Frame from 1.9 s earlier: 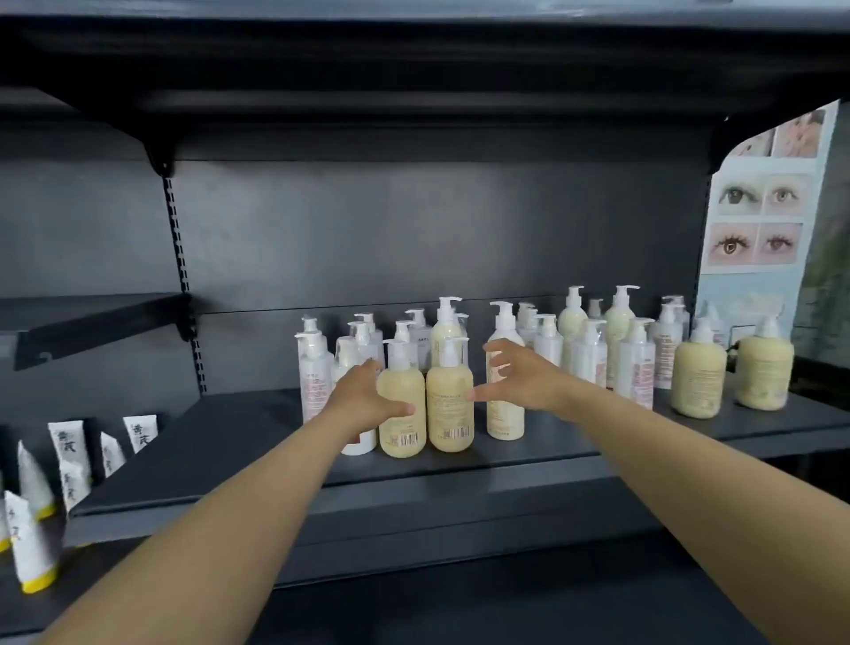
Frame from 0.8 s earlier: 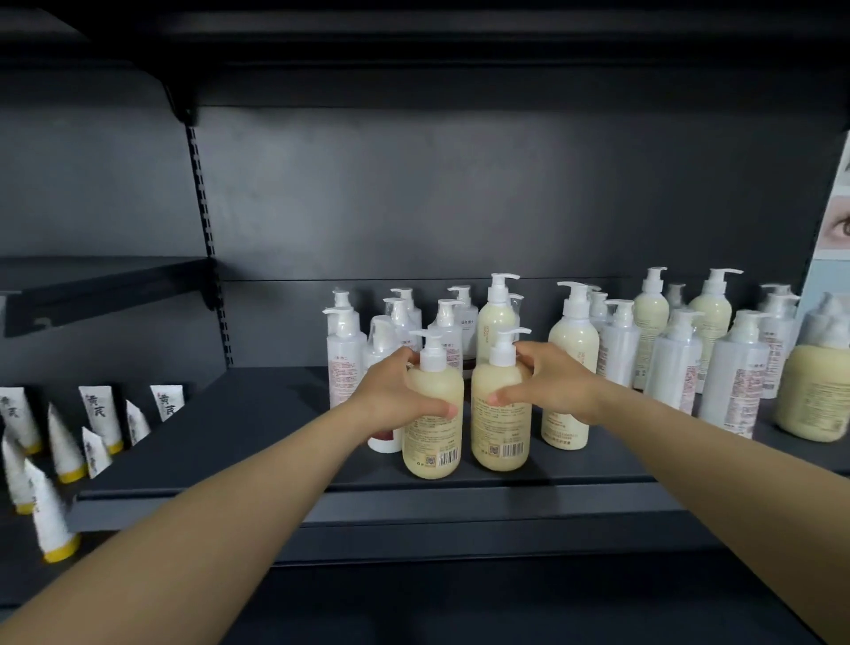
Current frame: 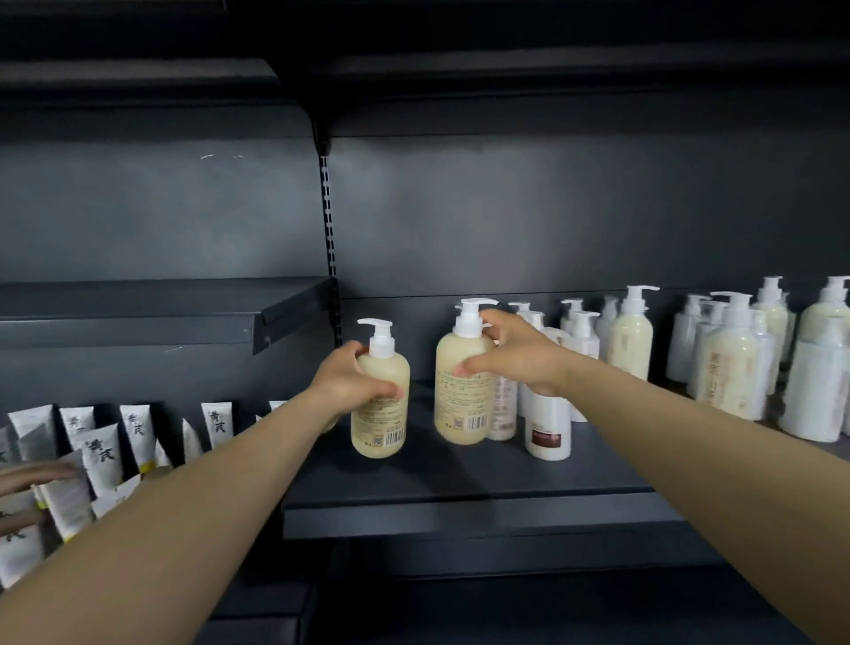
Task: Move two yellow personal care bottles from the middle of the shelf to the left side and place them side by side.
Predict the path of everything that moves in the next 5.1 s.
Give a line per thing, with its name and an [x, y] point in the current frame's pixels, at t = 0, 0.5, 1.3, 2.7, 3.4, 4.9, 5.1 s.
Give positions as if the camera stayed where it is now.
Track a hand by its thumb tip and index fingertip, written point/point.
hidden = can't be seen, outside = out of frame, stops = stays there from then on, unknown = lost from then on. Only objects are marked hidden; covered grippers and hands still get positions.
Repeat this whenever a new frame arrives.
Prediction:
squat yellow pump bottle: [380, 399] [363, 358] [360, 360] [356, 347] stops
squat yellow pump bottle: [464, 382] [420, 353] [413, 360] [411, 353] stops
left hand: [402, 393]/[379, 356] [379, 351]/[362, 329] [374, 359]/[358, 341] [682, 423]/[647, 325] outside outside outside
right hand: [453, 373]/[458, 335] [409, 343]/[422, 310] [406, 354]/[410, 333] outside/[819, 328] outside outside outside

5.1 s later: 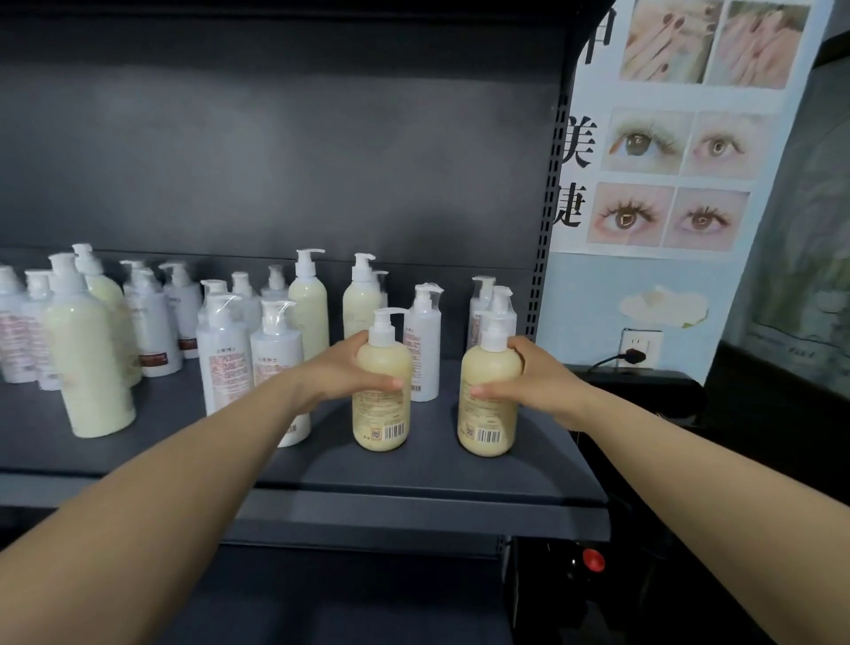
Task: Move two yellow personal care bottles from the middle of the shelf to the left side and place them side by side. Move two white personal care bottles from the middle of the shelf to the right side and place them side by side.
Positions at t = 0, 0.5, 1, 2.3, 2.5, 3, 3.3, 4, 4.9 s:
squat yellow pump bottle: [381, 390] [378, 394] [187, 434] outside outside outside outside outside outside
squat yellow pump bottle: [489, 395] [484, 397] [326, 421] outside outside outside outside stops
left hand: [404, 390]/[396, 346] [391, 393]/[389, 345] [202, 434]/[225, 361] outside outside outside outside outside outside
right hand: [470, 391]/[485, 348] [468, 395]/[481, 349] [286, 426]/[312, 358] outside outside outside outside outside outside

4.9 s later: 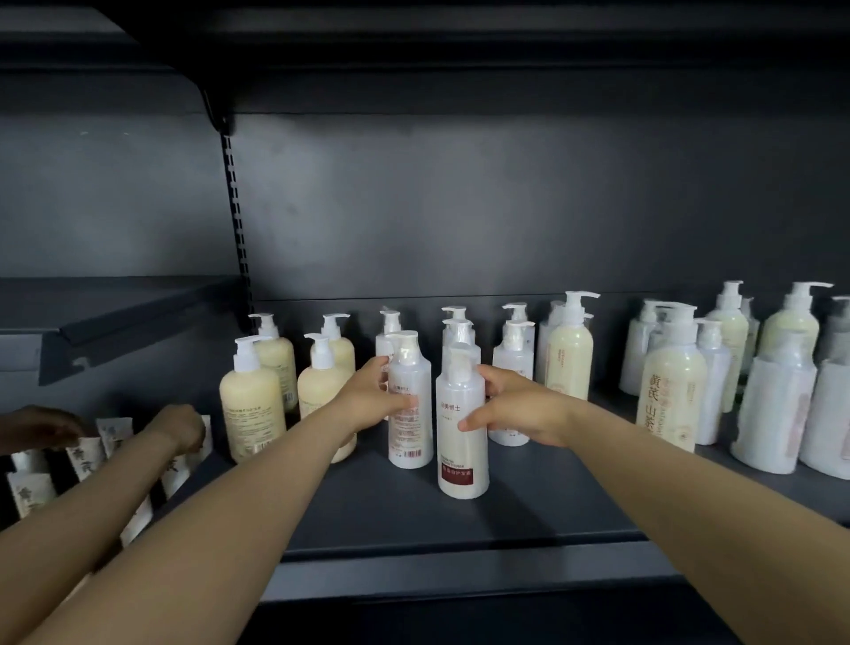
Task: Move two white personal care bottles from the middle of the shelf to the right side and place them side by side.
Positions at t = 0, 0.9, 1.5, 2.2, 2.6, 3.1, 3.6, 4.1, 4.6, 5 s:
white pump bottle with red print: [409, 403] [408, 408] [517, 419] outside [848, 434] [843, 431] stops
white pump bottle with dark red label: [462, 426] [476, 435] [645, 453] outside outside outside stops
left hand: [415, 401]/[399, 363] [418, 404]/[405, 376] [536, 422]/[520, 374] outside outside/[825, 383] outside/[819, 385] outside/[824, 344] [675, 503]/[631, 377] [455, 476]/[437, 382] [456, 404]/[427, 345]
right hand: [461, 431]/[450, 388] [470, 435]/[465, 398] [627, 440]/[630, 385] outside outside outside outside outside/[844, 393] [596, 481]/[575, 375] [512, 386]/[527, 345]

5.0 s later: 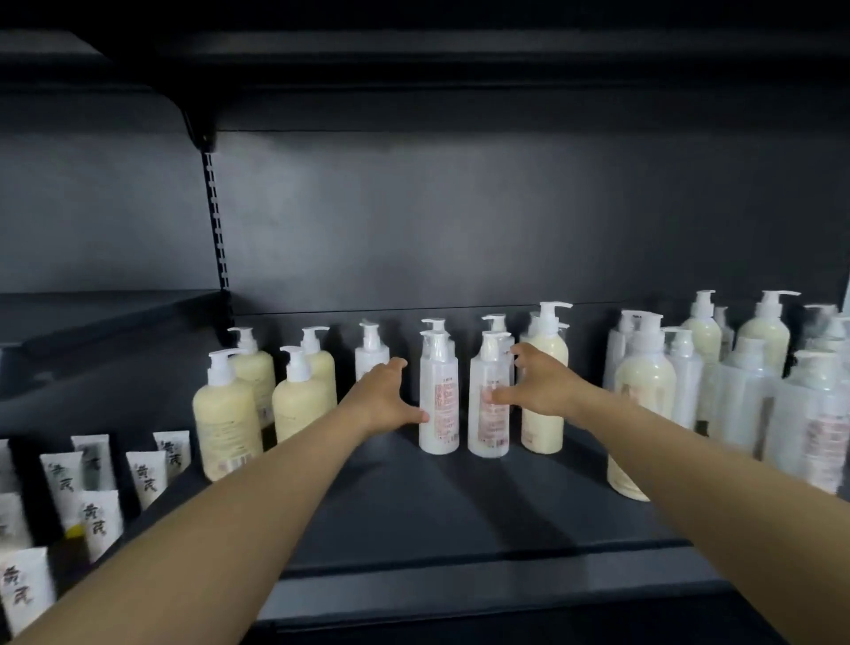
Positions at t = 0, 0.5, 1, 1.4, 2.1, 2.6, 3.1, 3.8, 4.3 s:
white pump bottle with red print: [440, 396] [439, 398] [441, 412] [526, 469] outside [801, 443] [751, 441] [767, 443] [757, 427]
white pump bottle with red print: [489, 398] [487, 399] [509, 414] [677, 495] outside outside outside outside outside
left hand: [430, 416]/[403, 358] [457, 387]/[434, 358] [458, 408]/[447, 379] [565, 464]/[534, 410] outside outside [794, 431]/[798, 404] [846, 447]/[793, 410] outside
right hand: [485, 397]/[502, 356] [469, 390]/[488, 359] [486, 407]/[503, 362] [640, 485]/[635, 407] outside outside outside outside outside

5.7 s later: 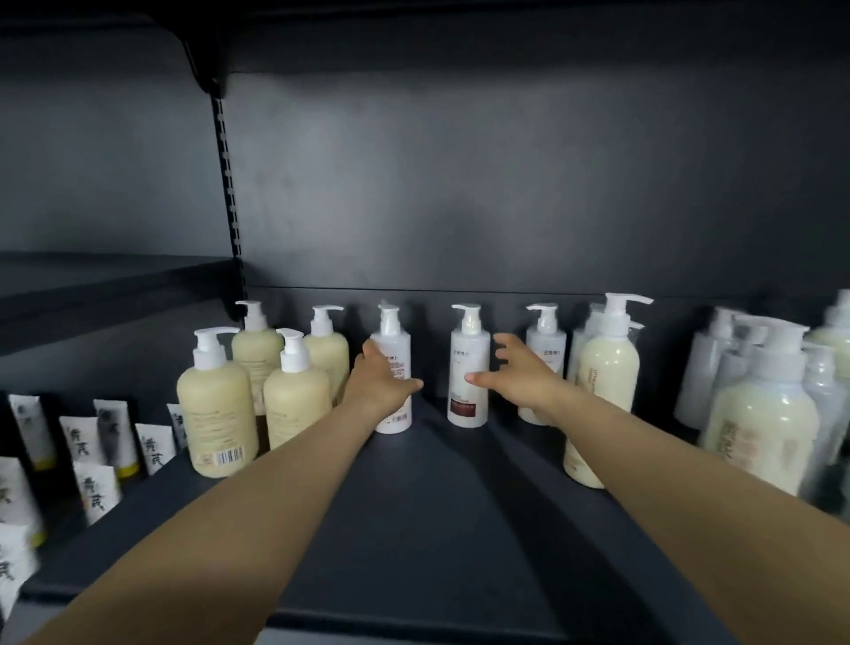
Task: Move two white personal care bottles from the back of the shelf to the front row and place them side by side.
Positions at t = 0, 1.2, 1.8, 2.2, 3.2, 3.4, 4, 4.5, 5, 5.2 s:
white pump bottle with red print: [390, 372] [427, 430] [424, 449] [420, 455] outside outside outside outside outside outside
white pump bottle with dark red label: [467, 370] [530, 447] [527, 473] [525, 481] hidden hidden outside outside outside outside
left hand: [422, 382]/[378, 344] [446, 428]/[430, 390] [440, 454]/[424, 408] [437, 458]/[424, 400] outside unknown
right hand: [468, 373]/[490, 337] [498, 430]/[532, 373] [510, 464]/[506, 406] [528, 479]/[508, 418] unknown

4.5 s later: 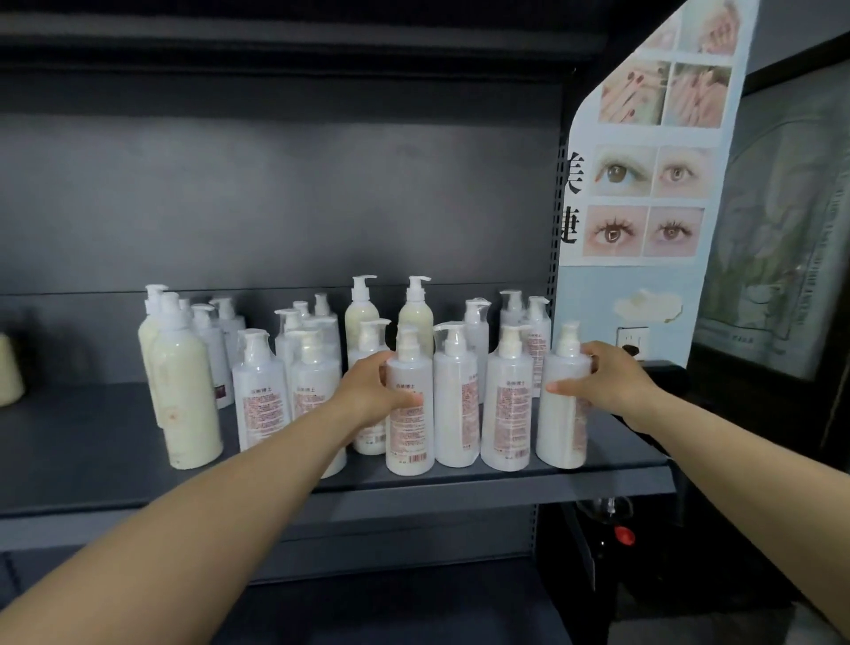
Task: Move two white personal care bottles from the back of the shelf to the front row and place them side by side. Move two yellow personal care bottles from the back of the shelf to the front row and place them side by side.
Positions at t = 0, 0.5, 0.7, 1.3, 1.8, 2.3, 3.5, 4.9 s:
tall pale yellow pump bottle: [151, 352] [151, 352] [151, 352] [151, 352] [151, 352] [151, 352] [59, 349] outside
tall pale yellow pump bottle: [183, 388] [183, 388] [183, 388] [183, 388] [183, 388] [183, 388] [81, 361] [34, 367]
left hand: [421, 402]/[409, 362] [422, 402]/[406, 358] [422, 403]/[400, 351] [358, 381]/[351, 350] [90, 394]/[97, 368] [78, 389]/[93, 357] [80, 342]/[76, 324] [158, 236]/[163, 216]
right hand: [547, 390]/[564, 362] [548, 386]/[567, 355] [549, 386]/[566, 354] [525, 373]/[545, 352] [190, 387]/[232, 356] [100, 389]/[158, 346] [50, 352]/[94, 321] [203, 239]/[243, 209]

